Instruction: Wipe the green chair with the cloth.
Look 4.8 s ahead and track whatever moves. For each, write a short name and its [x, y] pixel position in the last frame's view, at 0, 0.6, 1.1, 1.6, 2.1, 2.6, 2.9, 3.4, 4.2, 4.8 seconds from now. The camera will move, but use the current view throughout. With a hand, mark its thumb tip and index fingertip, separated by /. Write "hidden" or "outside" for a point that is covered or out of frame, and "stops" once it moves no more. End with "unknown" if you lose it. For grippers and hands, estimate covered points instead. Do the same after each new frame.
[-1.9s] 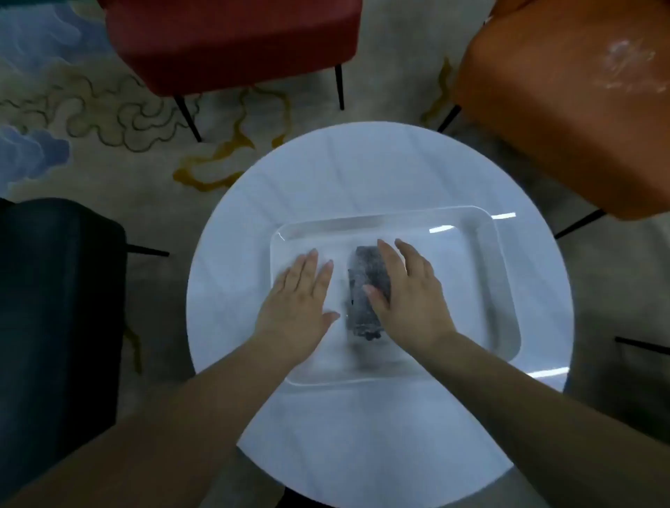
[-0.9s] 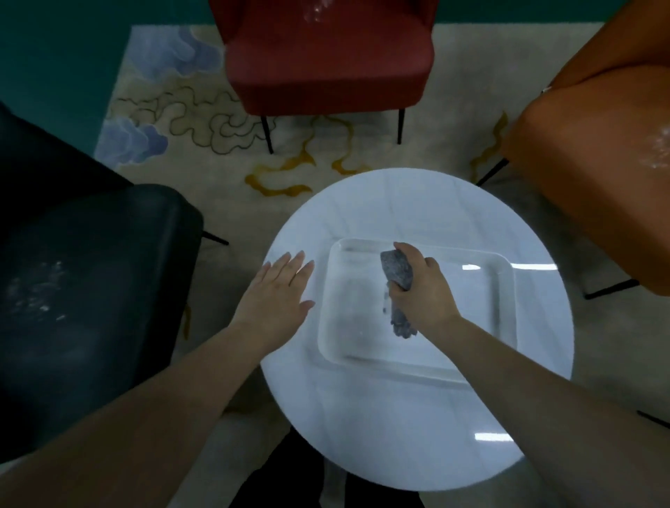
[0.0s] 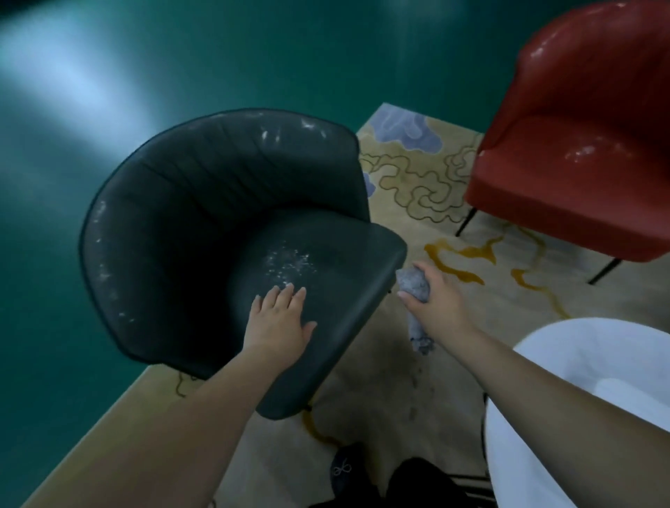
gray cloth: [417, 307] [326, 233] [305, 237] [294, 237] [277, 245] [294, 217] [287, 211] [262, 241] [275, 248] [308, 245]
left hand: [314, 317]/[301, 282] [249, 279]/[225, 256] [263, 282]/[246, 264] [260, 284]/[247, 271] [259, 281]/[245, 271] [256, 270]/[243, 259] [258, 259]/[246, 251] [257, 261]/[245, 250] [258, 292]/[242, 279] [266, 296]/[251, 283]
right hand: [398, 291]/[413, 261] [314, 231]/[315, 203] [300, 237]/[294, 216] [295, 237]/[287, 222] [283, 248]/[270, 236] [294, 215]/[294, 201] [290, 210]/[287, 200] [268, 240]/[252, 236] [281, 251]/[268, 241] [314, 249]/[306, 237]

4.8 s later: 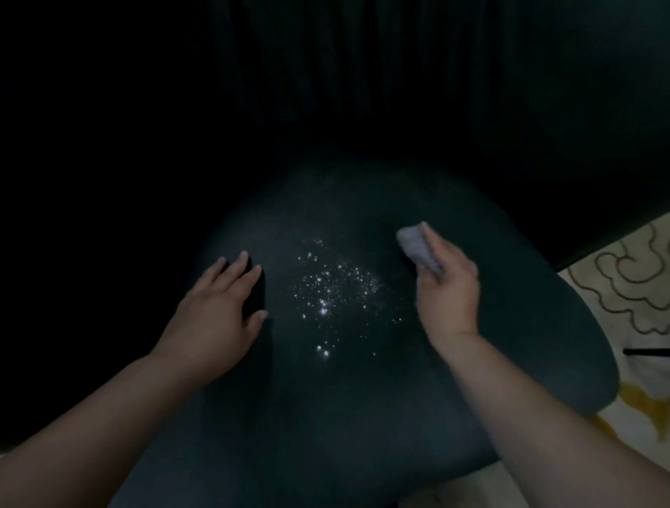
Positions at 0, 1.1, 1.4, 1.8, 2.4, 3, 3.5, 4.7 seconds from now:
gray cloth: [419, 250] [303, 258] [318, 232] [331, 260] [346, 271] [374, 272] [322, 284] [352, 289]
left hand: [268, 307]/[256, 255] [249, 315]/[232, 263] [250, 316]/[233, 264] [259, 318]/[240, 266] [260, 333]/[244, 275] [256, 342]/[243, 285] [247, 345]/[238, 287] [239, 346]/[230, 286]
right hand: [426, 268]/[427, 230] [296, 263]/[287, 244] [308, 233]/[309, 208] [324, 264]/[316, 244] [355, 279]/[345, 258] [368, 280]/[383, 253] [325, 291]/[338, 263] [360, 292]/[363, 293]

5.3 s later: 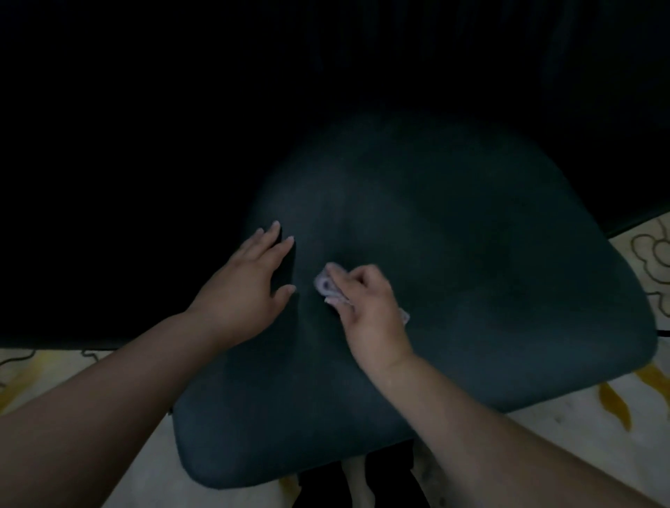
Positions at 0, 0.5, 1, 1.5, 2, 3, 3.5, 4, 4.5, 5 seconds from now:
gray cloth: [337, 290] [332, 291] [382, 124] [328, 155] [364, 105] [369, 272] [371, 337] [398, 270] [300, 192] [290, 281]
left hand: [298, 282]/[291, 226] [296, 284]/[288, 231] [310, 221]/[283, 166] [320, 216]/[281, 151] [319, 216]/[281, 151] [303, 265]/[287, 211] [271, 309]/[285, 253] [221, 330]/[231, 262] [222, 340]/[224, 286] [218, 362]/[214, 306]
right hand: [330, 288]/[313, 294] [329, 303]/[319, 274] [383, 125]/[384, 102] [334, 157]/[324, 138] [354, 102]/[350, 90] [339, 291]/[324, 265] [338, 355]/[319, 331] [384, 248]/[377, 224] [294, 198]/[291, 174] [262, 305]/[245, 289]

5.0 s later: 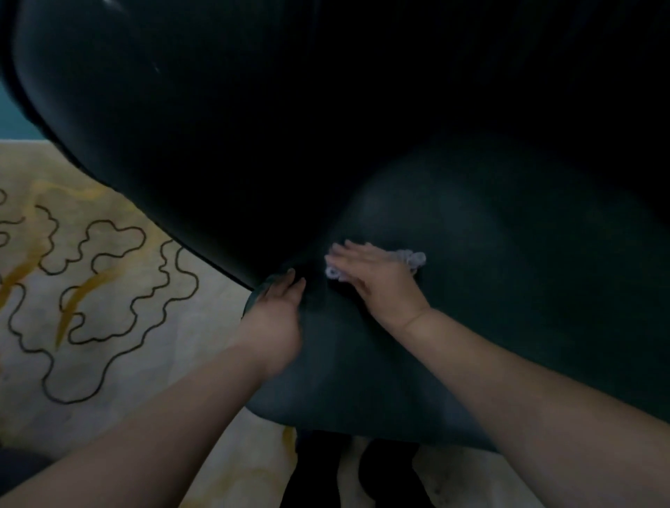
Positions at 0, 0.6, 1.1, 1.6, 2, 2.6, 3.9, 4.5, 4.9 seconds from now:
gray cloth: [375, 264] [414, 283] [471, 164] [102, 31] outside outside outside outside outside
left hand: [295, 311]/[303, 264] [281, 290]/[303, 226] outside outside outside outside outside outside outside
right hand: [345, 277]/[334, 258] [405, 256]/[392, 231] [503, 16]/outside outside outside outside outside outside outside

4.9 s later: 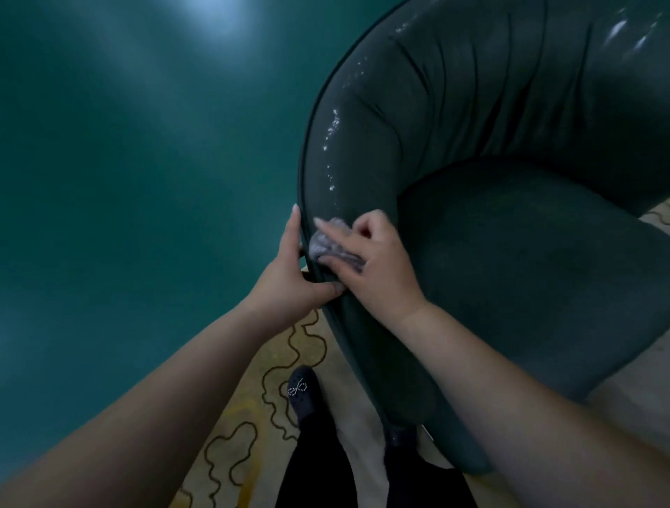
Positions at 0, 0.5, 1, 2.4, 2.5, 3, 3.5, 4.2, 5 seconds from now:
gray cloth: [335, 246] [366, 184] [334, 161] [348, 75] [376, 80] [365, 49] [388, 31] [443, 95] [429, 66]
left hand: [344, 287]/[295, 202] [337, 254]/[291, 170] [328, 219]/[297, 136] [333, 144]/[333, 76] [335, 142]/[333, 72] [344, 111]/[357, 48] [354, 87]/[378, 34] [375, 65]/[396, 12] [377, 75]/[395, 16]
right hand: [325, 252]/[324, 209] [353, 172]/[369, 144] [322, 165]/[332, 128] [338, 82]/[346, 43] [373, 82]/[389, 48] [352, 45]/[378, 18] [379, 30]/outside [445, 80]/[465, 72] [435, 47]/[457, 35]

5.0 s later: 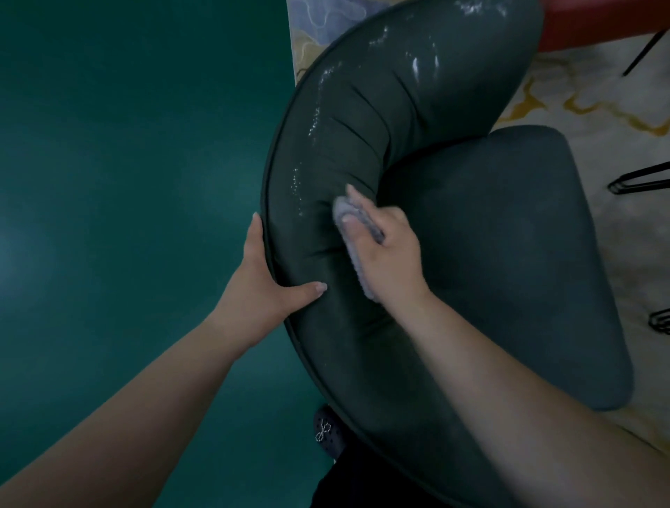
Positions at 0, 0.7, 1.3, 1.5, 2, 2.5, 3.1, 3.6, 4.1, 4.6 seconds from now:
gray cloth: [356, 236] [344, 188] [317, 148] [350, 152] [316, 120] [368, 110] [338, 59] [385, 69] [373, 66] [379, 27]
left hand: [319, 287]/[256, 214] [318, 262]/[254, 194] [324, 227]/[263, 167] [326, 215]/[265, 155] [321, 190]/[283, 139] [313, 158]/[305, 99] [325, 130]/[321, 72] [334, 107]/[340, 30] [342, 90]/[357, 25] [342, 69]/[370, 25]
right hand: [346, 219]/[348, 190] [336, 172]/[342, 145] [302, 151]/[307, 113] [342, 147]/[348, 116] [308, 118]/[310, 82] [363, 89]/[380, 70] [330, 56]/[341, 24] [376, 61]/[397, 40] [369, 64]/[391, 43] [372, 25]/outside

